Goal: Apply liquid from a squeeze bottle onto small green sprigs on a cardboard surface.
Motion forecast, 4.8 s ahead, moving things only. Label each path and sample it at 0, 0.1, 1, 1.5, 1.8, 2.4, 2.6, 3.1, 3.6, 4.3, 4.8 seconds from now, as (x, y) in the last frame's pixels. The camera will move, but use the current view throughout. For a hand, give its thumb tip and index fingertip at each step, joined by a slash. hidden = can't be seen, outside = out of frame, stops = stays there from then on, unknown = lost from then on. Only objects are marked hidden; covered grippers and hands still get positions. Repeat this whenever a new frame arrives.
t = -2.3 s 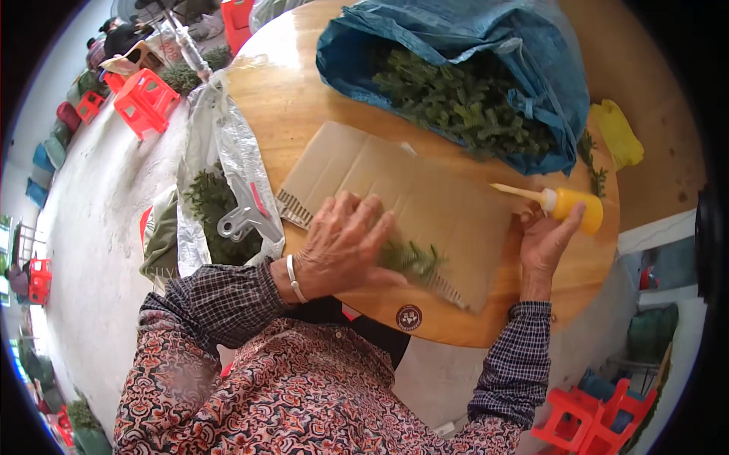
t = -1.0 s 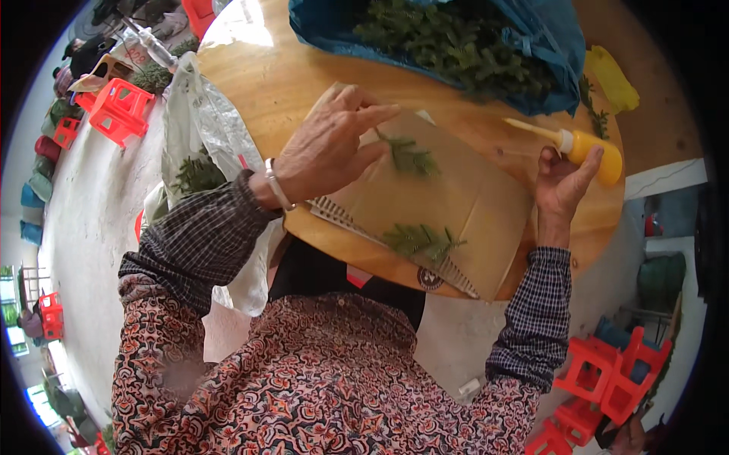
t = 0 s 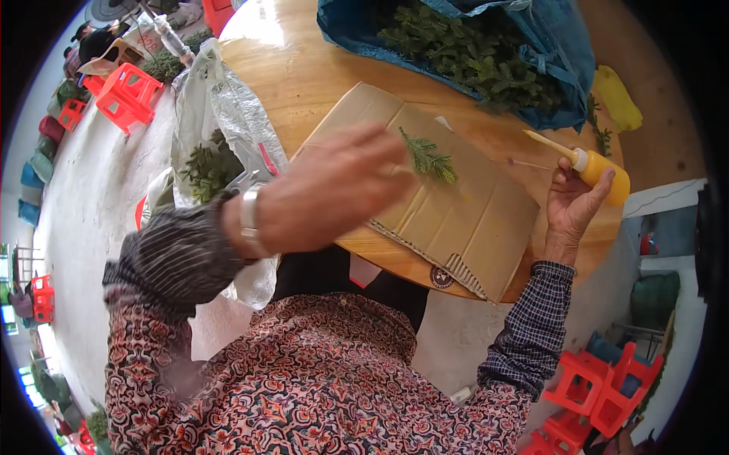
yellow squeeze bottle: (601, 175) (599, 178) (606, 192) (606, 203) (592, 252) (527, 252) (515, 245) (506, 249) (504, 260) (481, 285) (482, 281)
small green sprig: (429, 158) (429, 158) (450, 200) (407, 192) (409, 189) (412, 187) (408, 185) (407, 184) (403, 185) stops
left hand: (393, 189)/(404, 184) (437, 185)/(450, 181) (438, 189)/(449, 170) (404, 167)/(412, 154) (390, 194)/(396, 183) (391, 200)/(397, 185) (390, 198)/(396, 183) (388, 197)/(394, 182) (387, 198)/(387, 181) stops
right hand: (611, 170)/(588, 153) (608, 171)/(586, 155) (617, 189)/(594, 167) (615, 202)/(592, 175) (603, 261)/(584, 216) (503, 243)/(527, 211) (478, 229)/(517, 202) (462, 233)/(508, 206) (470, 243)/(507, 213) (424, 274)/(482, 240) (439, 266)/(493, 238)

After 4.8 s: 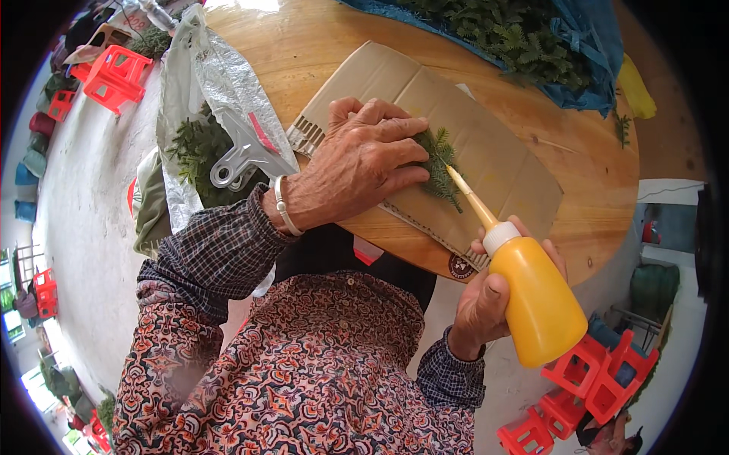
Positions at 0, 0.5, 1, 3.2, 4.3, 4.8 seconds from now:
yellow squeeze bottle: (534, 296) (533, 307) (535, 322) (546, 317) (528, 325) (525, 333)
right hand: (490, 276)/(546, 244) (496, 289)/(547, 255) (508, 309)/(548, 273) (537, 310)/(558, 268) (514, 314)/(543, 276) (513, 328)/(544, 287)

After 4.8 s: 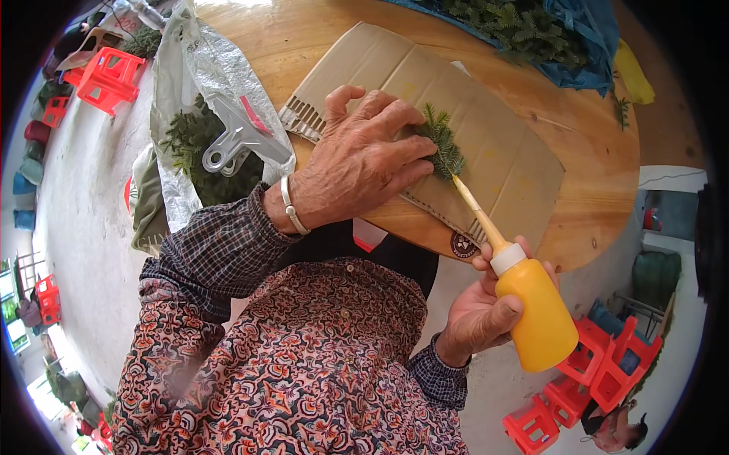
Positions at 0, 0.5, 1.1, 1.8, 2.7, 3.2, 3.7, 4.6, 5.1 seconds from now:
yellow squeeze bottle: (533, 309) (537, 317) (539, 321) (542, 326) (581, 283) (585, 275) (589, 276) hidden hidden
small green sprig: (441, 143) (443, 145) (446, 149) (448, 152) (425, 150) (177, 49) hidden hidden hidden
small green sprig: hidden hidden hidden hidden hidden hidden hidden (456, 116) (456, 135)
left hand: (420, 169)/(424, 153) (421, 170)/(425, 153) (422, 171)/(427, 155) (427, 172)/(430, 156) (395, 154)/(413, 129) (167, 74)/(171, 61) outside (418, 158)/(403, 151) (429, 169)/(432, 161)
right hand: (520, 303)/(549, 262) (525, 312)/(550, 268) (533, 318)/(551, 279) (538, 324)/(553, 287) (589, 286)/(573, 237) (593, 276)/(577, 233) (593, 280)/(584, 238) unknown

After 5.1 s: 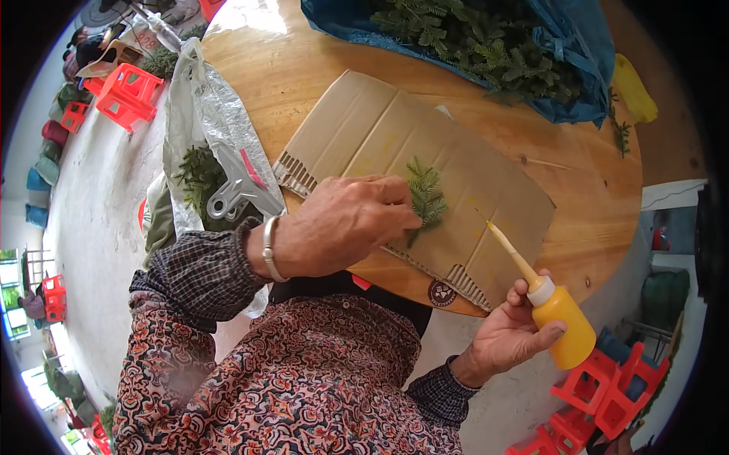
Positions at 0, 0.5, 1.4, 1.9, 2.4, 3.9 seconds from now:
yellow squeeze bottle: hidden (561, 322) (539, 262) (546, 271) (543, 268) (543, 305)
small green sprig: (424, 199) (425, 193) (410, 181) stops
left hand: (398, 234)/(401, 227) (413, 238)/(423, 200) (401, 243)/(412, 189) unknown

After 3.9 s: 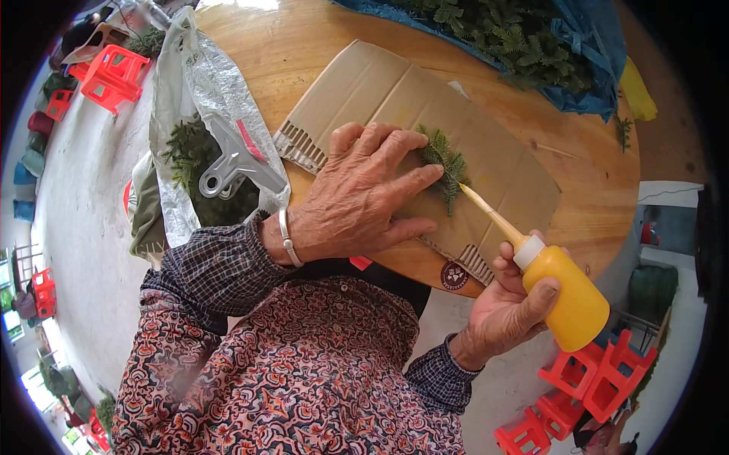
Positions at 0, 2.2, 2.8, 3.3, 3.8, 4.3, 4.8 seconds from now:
yellow squeeze bottle: (563, 295) (552, 334) (561, 329) (578, 287) (574, 274) (580, 282) (586, 290)
small green sprig: (444, 166) hidden (440, 174) (415, 157) (409, 163) hidden hidden
right hand: (556, 281)/(565, 250) (549, 328)/(556, 292) (565, 326)/(563, 284) (585, 282)/(574, 245) (588, 279)/(569, 248) (587, 277)/(574, 241) (593, 289)/(584, 252)

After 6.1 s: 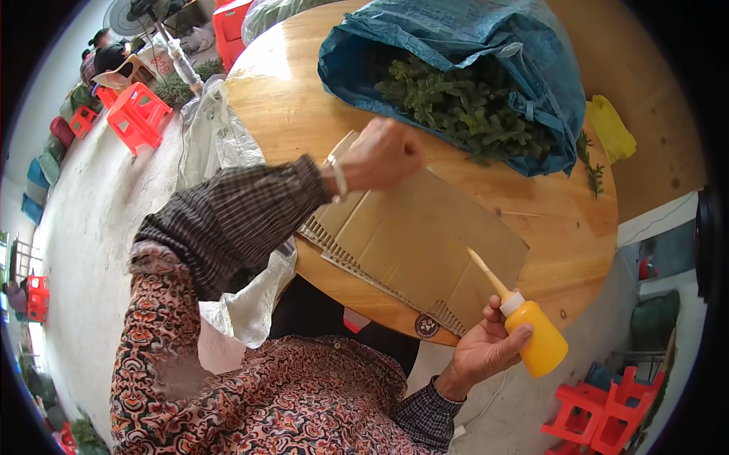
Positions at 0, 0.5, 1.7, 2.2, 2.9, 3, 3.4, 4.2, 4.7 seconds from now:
small green sprig: hidden hidden (431, 207) (426, 208) (435, 213) (436, 209) (431, 225) (438, 234) (442, 230)
left hand: (418, 151)/(408, 155) (421, 123)/(412, 120) (417, 230)/(429, 217) (410, 243)/(413, 234) (424, 249)/(415, 239) (429, 249)/(418, 238) (426, 265)/(421, 249) (431, 250)/(422, 246) (427, 250)/(434, 234)
right hand: (530, 326)/(536, 304) (527, 325)/(535, 302) (534, 330)/(535, 301) (535, 331)/(536, 302) (538, 332)/(535, 301) (538, 332)/(534, 301) (540, 334)/(535, 301) (540, 338)/(535, 303) (538, 324)/(537, 296)

